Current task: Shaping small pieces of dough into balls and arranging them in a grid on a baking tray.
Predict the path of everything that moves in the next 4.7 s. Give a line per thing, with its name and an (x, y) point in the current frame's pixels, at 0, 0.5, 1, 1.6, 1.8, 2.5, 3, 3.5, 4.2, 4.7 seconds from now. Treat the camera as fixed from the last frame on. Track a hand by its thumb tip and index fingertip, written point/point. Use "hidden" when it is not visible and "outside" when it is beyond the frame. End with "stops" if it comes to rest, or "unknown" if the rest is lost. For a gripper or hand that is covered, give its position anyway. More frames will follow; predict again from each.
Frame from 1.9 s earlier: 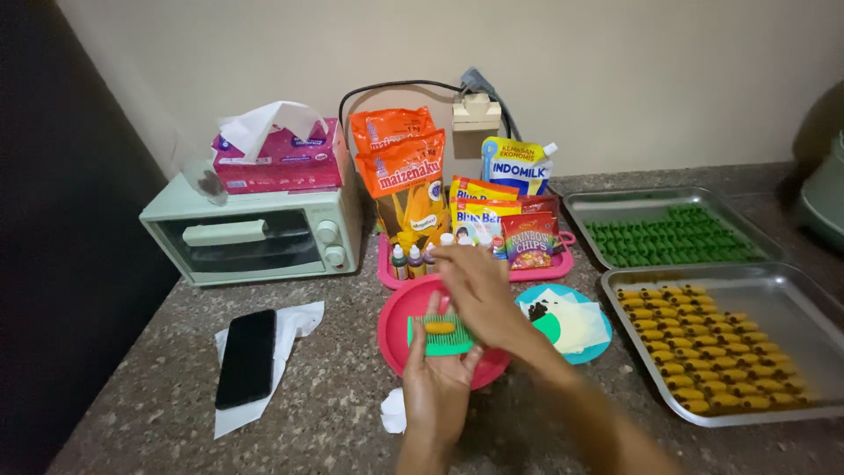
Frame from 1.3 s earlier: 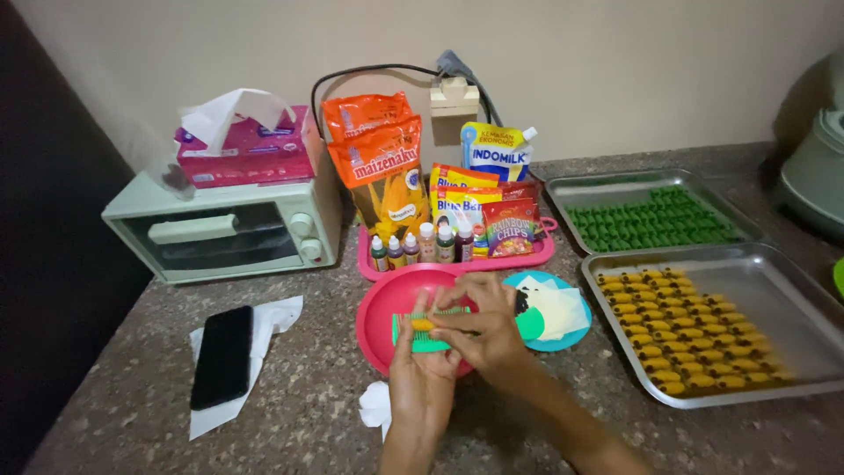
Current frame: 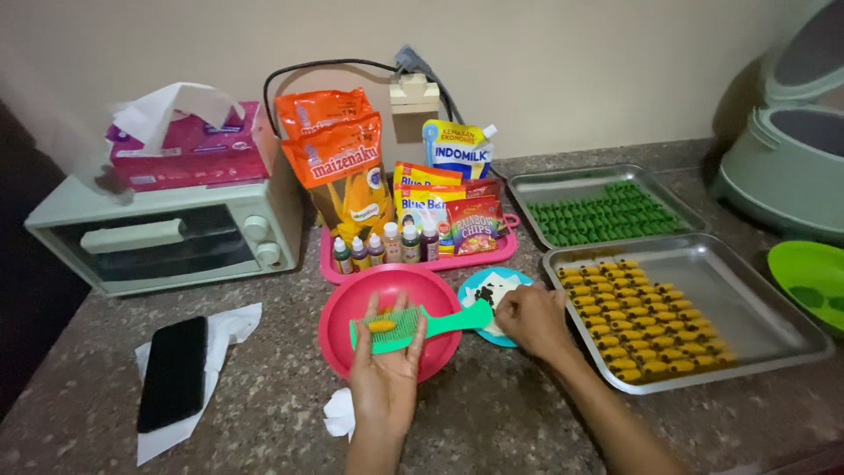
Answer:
green plastic comb: (422, 326) (416, 326) (428, 341) (434, 344) (436, 343) (438, 338) (408, 328) (420, 330) (432, 340) (449, 341)
small yellow dough piece: (381, 326) (377, 326) (404, 332) (410, 334) (410, 334) (391, 331) (368, 327) (380, 327) (396, 330) (413, 332)
left hand: (359, 322)/(373, 295) (353, 324)/(369, 296) (382, 327)/(399, 299) (392, 330)/(407, 303) (393, 329)/(413, 303) (374, 327)/(389, 305) (350, 324)/(365, 303) (356, 325)/(376, 302) (379, 332)/(397, 304) (389, 328)/(411, 302)
right hand: (510, 309)/(509, 322) (510, 309)/(507, 322) (413, 322)/(416, 325) (408, 327)/(404, 333) (404, 322)/(409, 329) (451, 276)/(446, 275) (498, 287)/(486, 292) (481, 278)/(485, 282) (392, 336)/(394, 339) (411, 343)/(404, 315)

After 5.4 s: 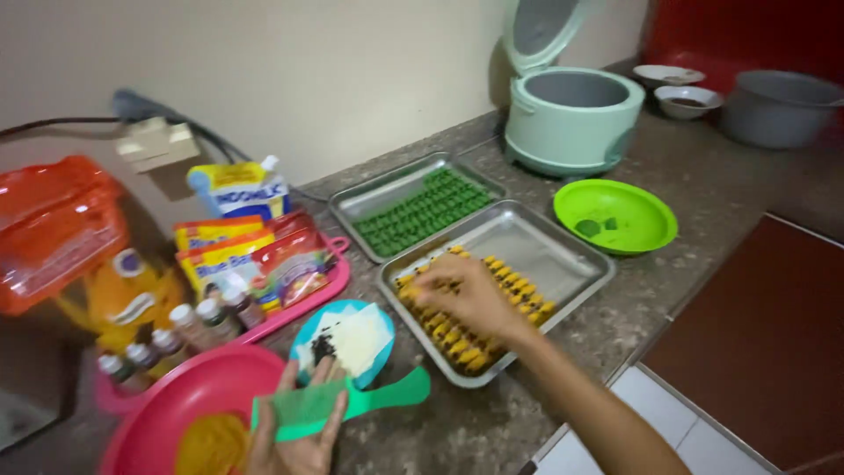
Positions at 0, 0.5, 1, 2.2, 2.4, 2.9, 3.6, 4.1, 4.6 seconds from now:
green plastic comb: (343, 402) (330, 420) (317, 418) (259, 398) (202, 392) (182, 401) (204, 401) (198, 401) (183, 407)
small yellow dough piece: (414, 292) (486, 254) stops
left hand: (262, 399)/(296, 364) (264, 386)/(307, 384) (232, 416)/(262, 395) (159, 421)/(184, 380) (102, 434)/(123, 386) (79, 456)/(100, 408) (118, 447)/(132, 409) (112, 452)/(126, 412) (85, 455)/(104, 406)
right hand: (413, 298)/(412, 289) (491, 253)/(484, 251) (486, 247)/(492, 252) (493, 234)/(497, 240) (446, 244)/(445, 244) (236, 446)/(216, 413) (259, 440)/(229, 435) (263, 444)/(254, 452) (254, 434)/(199, 439)

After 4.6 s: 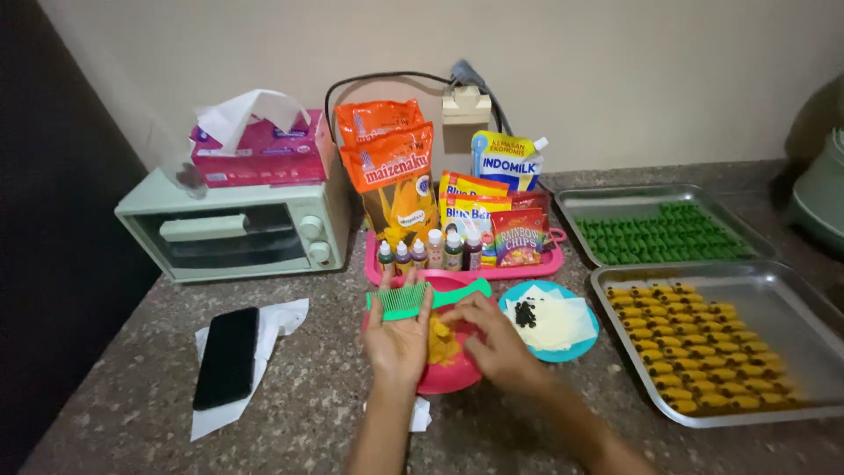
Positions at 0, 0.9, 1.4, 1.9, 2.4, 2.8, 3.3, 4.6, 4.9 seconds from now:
green plastic comb: (429, 298) (424, 298) (427, 302) (424, 300) (432, 299) (457, 300) (466, 305) (465, 303) (457, 310)
small yellow dough piece: (439, 325) (393, 335) (395, 335) (391, 333) (399, 335) (407, 338) hidden hidden hidden
left hand: (372, 296)/(386, 272) (368, 299)/(378, 279) (372, 301)/(382, 282) (368, 298)/(380, 277) (374, 291)/(388, 271) (388, 288)/(402, 264) (392, 285)/(406, 257) (372, 310)/(379, 273) (378, 312)/(395, 273)
right hand: (473, 343)/(441, 324) (447, 350)/(441, 327) (444, 351)/(457, 356) (463, 354)/(451, 351) (405, 355)/(393, 335) (397, 303)/(381, 280) (373, 286)/(360, 232) (377, 275)/(375, 237) (374, 315)/(373, 267)

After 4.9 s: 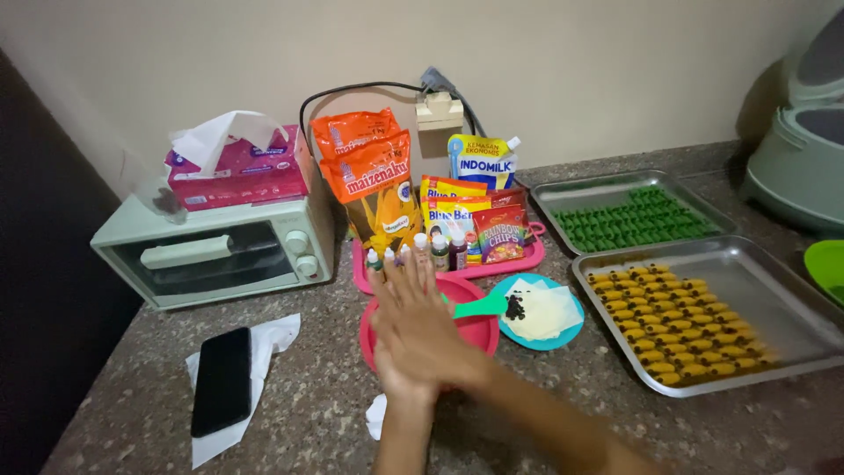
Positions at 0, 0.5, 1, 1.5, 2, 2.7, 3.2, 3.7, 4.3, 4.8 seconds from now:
green plastic comb: (451, 310) (455, 304) (458, 308) (461, 310) (469, 314) (457, 311) (464, 318) (473, 319) (500, 355) (507, 360)
small yellow dough piece: hidden hidden hidden (422, 313) (432, 309) (429, 317) (423, 307) (436, 313) (462, 328) (468, 330)
left hand: (374, 319)/(388, 280) (380, 305)/(402, 269) (388, 313)/(411, 280) (404, 303)/(427, 274) (409, 304)/(423, 278) (401, 304)/(420, 275) (409, 303)/(426, 282) (416, 305)/(433, 278) (442, 311)/(468, 302) (453, 312)/(482, 311)
right hand: (371, 323)/(366, 277) (377, 306)/(375, 257) (388, 311)/(378, 266) (403, 257)/(400, 217) (414, 230)/(408, 214) (420, 321)/(418, 305) (404, 254)/(411, 252) (444, 320)/(440, 303) (517, 281)/(514, 280) (529, 313)/(524, 313)

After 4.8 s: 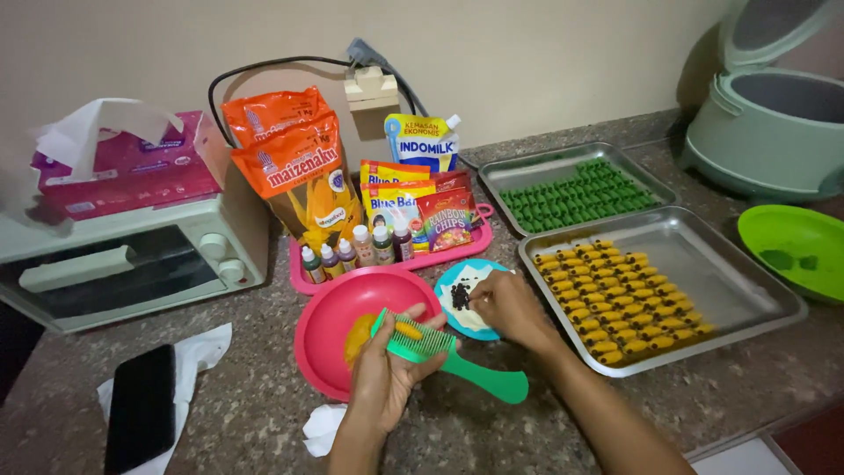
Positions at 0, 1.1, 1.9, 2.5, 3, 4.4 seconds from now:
green plastic comb: (450, 359) (447, 353) (429, 346) (445, 351) (447, 354) (434, 349)
right hand: (476, 303)/(471, 303) (471, 290)/(467, 298) (415, 334)/(414, 330) (482, 277)/(473, 287) (478, 277)/(472, 287) (412, 318)/(418, 320)

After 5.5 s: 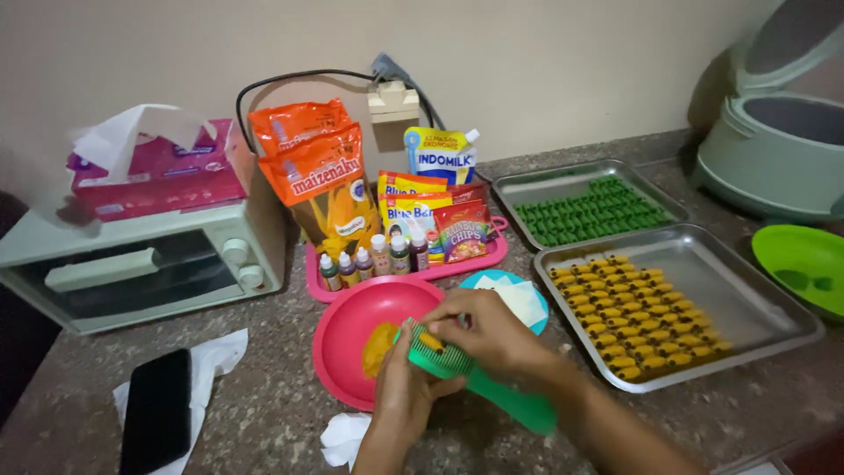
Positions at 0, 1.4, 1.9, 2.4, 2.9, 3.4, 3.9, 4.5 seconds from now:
green plastic comb: (470, 373) hidden hidden hidden (352, 311) (381, 319) stops
small yellow dough piece: (431, 342) (637, 257) stops
right hand: (430, 327)/(420, 326) (647, 247)/(648, 246) (650, 258)/(644, 259) (634, 216)/(627, 214) (429, 339)/(420, 326) (423, 355)/(396, 330) (429, 359)/(407, 350) (425, 363)/(408, 364)

